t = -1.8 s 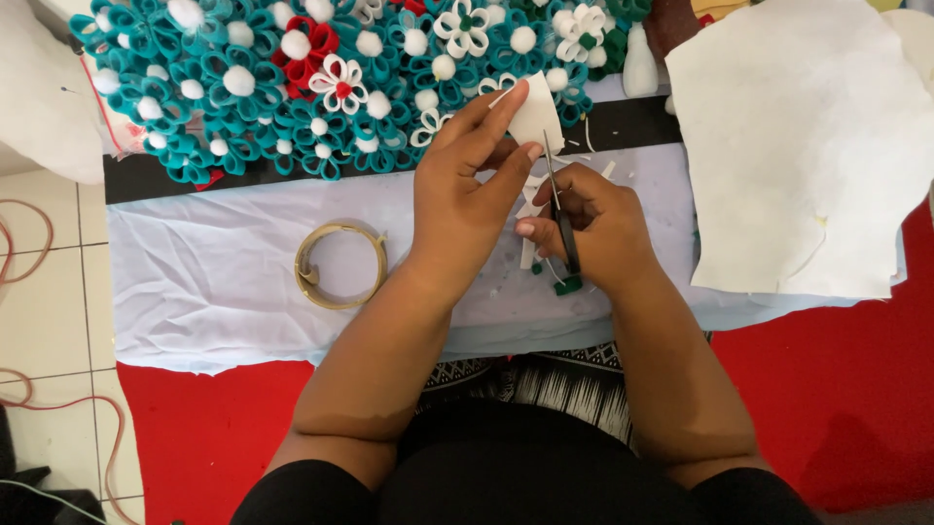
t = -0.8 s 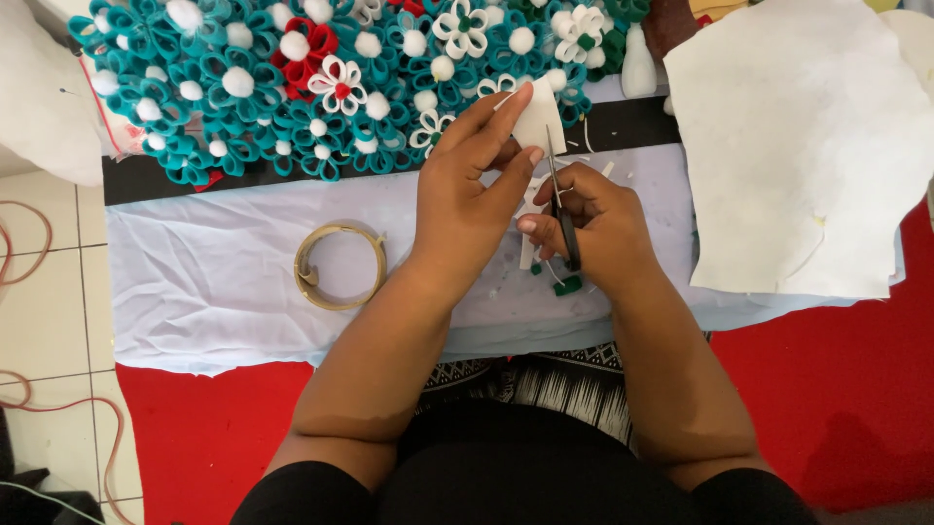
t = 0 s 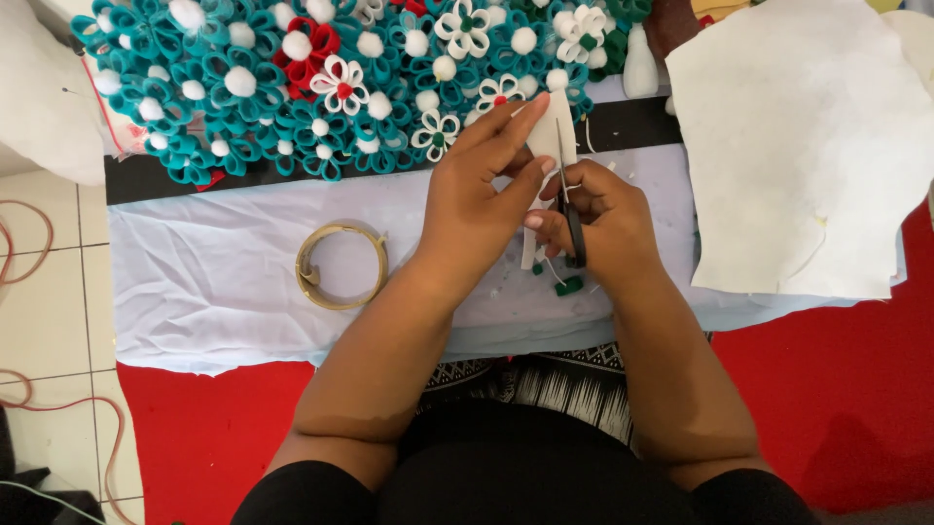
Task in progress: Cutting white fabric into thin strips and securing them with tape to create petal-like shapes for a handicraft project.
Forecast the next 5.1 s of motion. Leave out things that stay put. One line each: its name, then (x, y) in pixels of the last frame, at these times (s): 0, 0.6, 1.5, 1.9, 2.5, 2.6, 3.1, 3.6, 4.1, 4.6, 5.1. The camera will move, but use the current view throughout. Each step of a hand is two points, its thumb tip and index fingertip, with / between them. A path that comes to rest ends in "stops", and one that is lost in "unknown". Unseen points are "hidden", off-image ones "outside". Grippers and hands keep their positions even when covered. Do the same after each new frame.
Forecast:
small white fabric piece: (552, 133) (555, 134) (559, 142) (529, 122) (537, 121) (537, 120) (535, 120) (549, 134) (549, 131) (553, 142) (555, 146)
left hand: (543, 165)/(541, 100) (548, 168)/(551, 103) (551, 176)/(561, 108) (514, 142)/(520, 87) (527, 154)/(525, 94) (529, 151)/(526, 92) (528, 154)/(524, 94) (541, 165)/(545, 99) (544, 165)/(543, 96) (545, 173)/(550, 104) (548, 175)/(556, 107)
right hand: (526, 218)/(548, 202) (530, 208)/(556, 186) (547, 199)/(564, 189) (538, 210)/(564, 176) (524, 224)/(545, 207) (524, 222)/(544, 205) (520, 220)/(542, 205) (530, 217)/(566, 130) (530, 213)/(571, 127) (550, 215)/(571, 128) (546, 209)/(549, 171)

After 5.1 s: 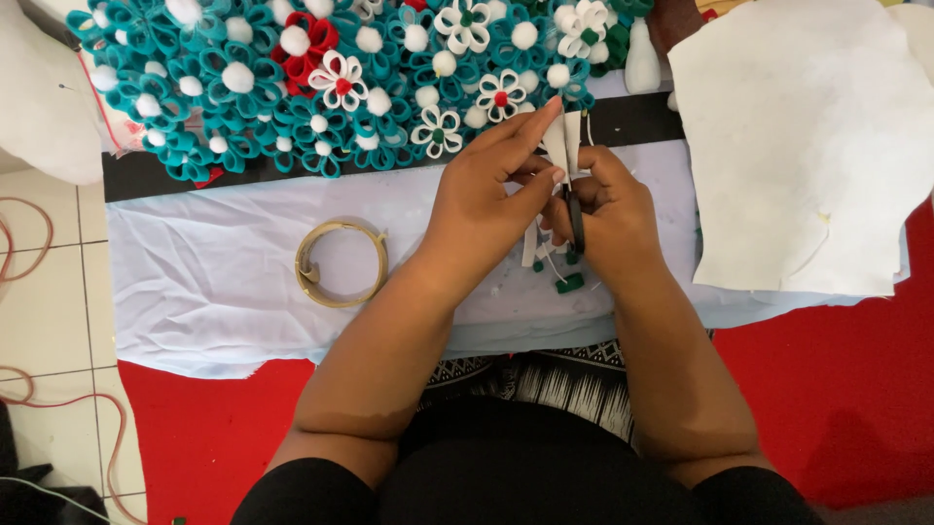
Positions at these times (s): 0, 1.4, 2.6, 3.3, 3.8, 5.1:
black-handled scissors: (571, 194) (667, 154) (603, 217) (677, 170) (676, 212) (672, 194)
small white fabric piece: (558, 143) (511, 170) (551, 153) (633, 171) (632, 180) (632, 180)
left hand: (550, 172)/(558, 104) (529, 166)/(542, 92) (542, 172)/(565, 129) (469, 127)/(478, 88) (510, 181)/(520, 146) (516, 148)/(527, 108)
right hand: (548, 207)/(551, 168) (625, 160)/(654, 125) (556, 233)/(576, 201) (643, 184)/(662, 162) (623, 240)/(680, 140) (647, 140)/(647, 117)

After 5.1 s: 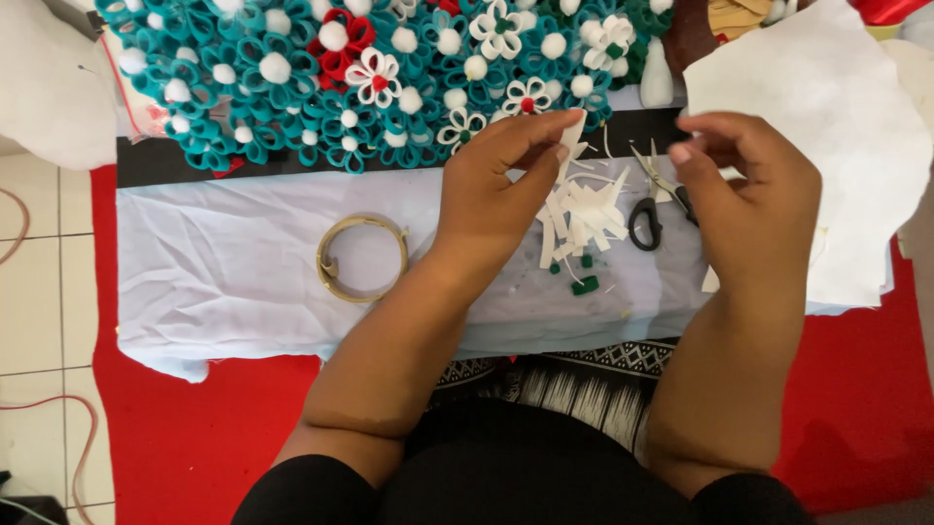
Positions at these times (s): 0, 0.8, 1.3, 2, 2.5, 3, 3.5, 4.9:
left hand: (558, 151)/(572, 113) (553, 146)/(552, 82) (548, 137)/(543, 85) (578, 148)/(569, 89) (571, 152)/(565, 87) (569, 153)/(567, 87) (572, 143)/(566, 87) (548, 255)/(566, 241)
right hand: (681, 149)/(682, 127) (572, 151)/(574, 149) (564, 164)/(565, 147) (590, 145)/(596, 137) (590, 144)/(596, 140) (586, 146)/(593, 144) (578, 144)/(588, 147) (538, 183)/(533, 180)

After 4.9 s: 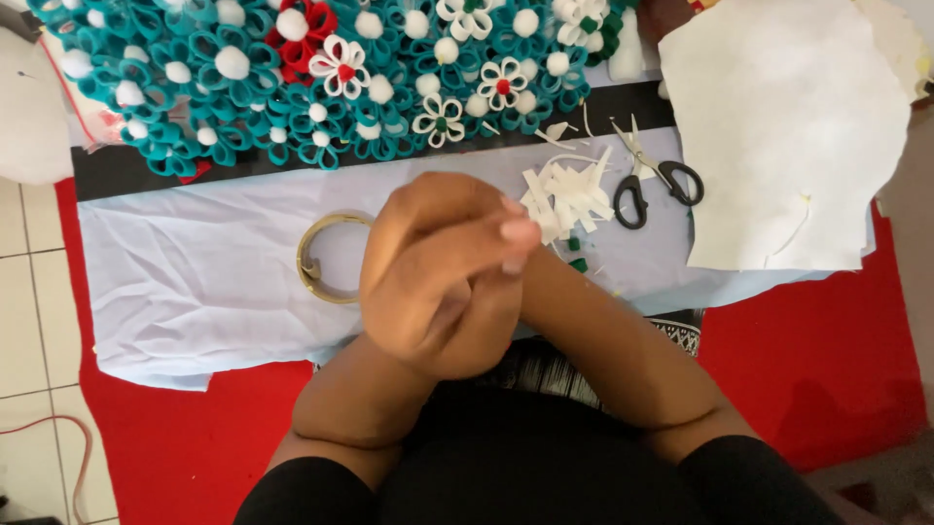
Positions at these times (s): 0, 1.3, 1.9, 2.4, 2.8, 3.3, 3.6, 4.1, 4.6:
roll of yellow tape: (341, 257) (577, 143) (561, 115) (566, 119) (553, 118) (541, 115) (528, 114) (604, 132) (625, 201)
left hand: (508, 246)/(524, 230) (586, 196)/(562, 178) (580, 181)/(543, 166) (588, 168)/(544, 170) (572, 151)/(534, 163) (564, 138)/(517, 176) (546, 130)/(511, 168) (597, 193)/(595, 120) (612, 267)/(625, 130)
right hand: (507, 166)/(503, 164) (602, 184)/(622, 134) (636, 120)/(641, 125) (649, 134)/(645, 128) (631, 144)/(626, 140) (605, 166)/(604, 162) (577, 191)/(581, 180) (724, 122)/(718, 128) (687, 163)/(683, 163)

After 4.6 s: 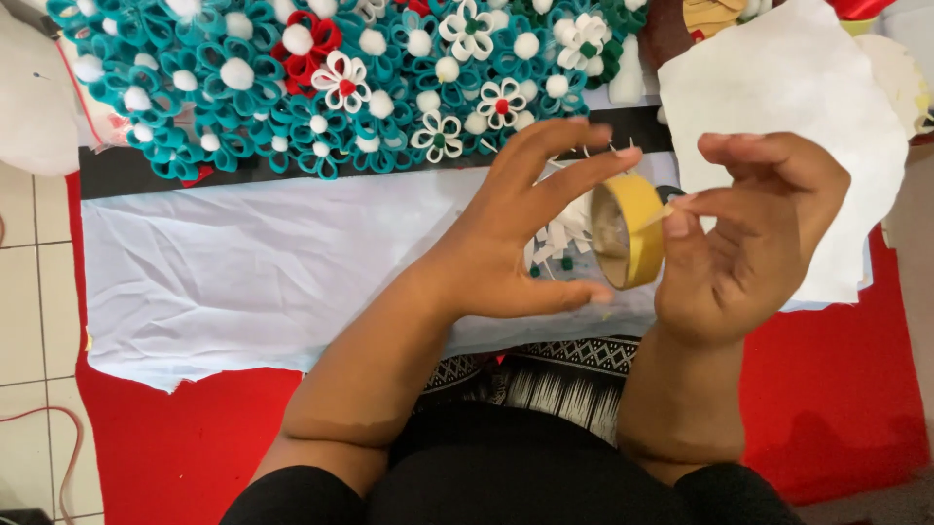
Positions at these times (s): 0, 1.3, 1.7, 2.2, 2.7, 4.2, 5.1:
black-handled scissors: (667, 194) (667, 194) (646, 197) (643, 198) (655, 176) (647, 225) (664, 200)
roll of yellow tape: (626, 230) (592, 265) (578, 221) (557, 189) (544, 208) (551, 250) (543, 222)
left hand: (609, 298)/(626, 163) (606, 301)/(638, 179) (604, 250)/(597, 117) (574, 194)/(542, 79) (549, 205)/(553, 91) (569, 249)/(605, 146) (557, 216)/(581, 133)
right hand: (687, 200)/(684, 199) (652, 167)/(688, 149) (642, 227)/(663, 181) (634, 219)/(657, 200) (632, 213)/(665, 157) (650, 261)/(629, 202) (659, 240)/(655, 171)

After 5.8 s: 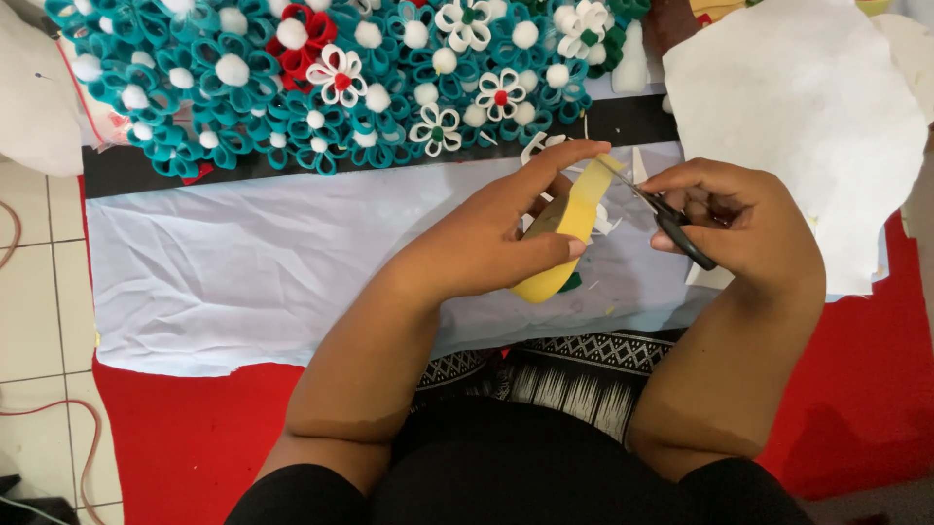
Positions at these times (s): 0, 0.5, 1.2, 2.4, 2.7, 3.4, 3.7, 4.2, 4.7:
black-handled scissors: (664, 214) (664, 217) (665, 212) (651, 182) (650, 183) (647, 190) (688, 158) (678, 160) (715, 171)
roll of yellow tape: (555, 245) (551, 249) (560, 240) (558, 229) (556, 225) (554, 225) (553, 222) (553, 235) (569, 256)
small snippet of yellow tape: hidden hidden (617, 160) (630, 135) stops
left hand: (576, 242)/(606, 148) (578, 250)/(606, 131) (574, 239)/(611, 185) (572, 231)/(602, 171) (575, 230)/(601, 169) (575, 228)/(601, 167) (570, 227)/(594, 158) (574, 236)/(600, 168) (582, 216)/(612, 159)
right hand: (650, 242)/(643, 191) (655, 244)/(645, 194) (655, 239)/(650, 191) (658, 193)/(633, 142) (636, 193)/(631, 138) (635, 201)/(634, 130) (671, 169)/(658, 135) (595, 185)/(665, 129) (626, 171)/(720, 141)

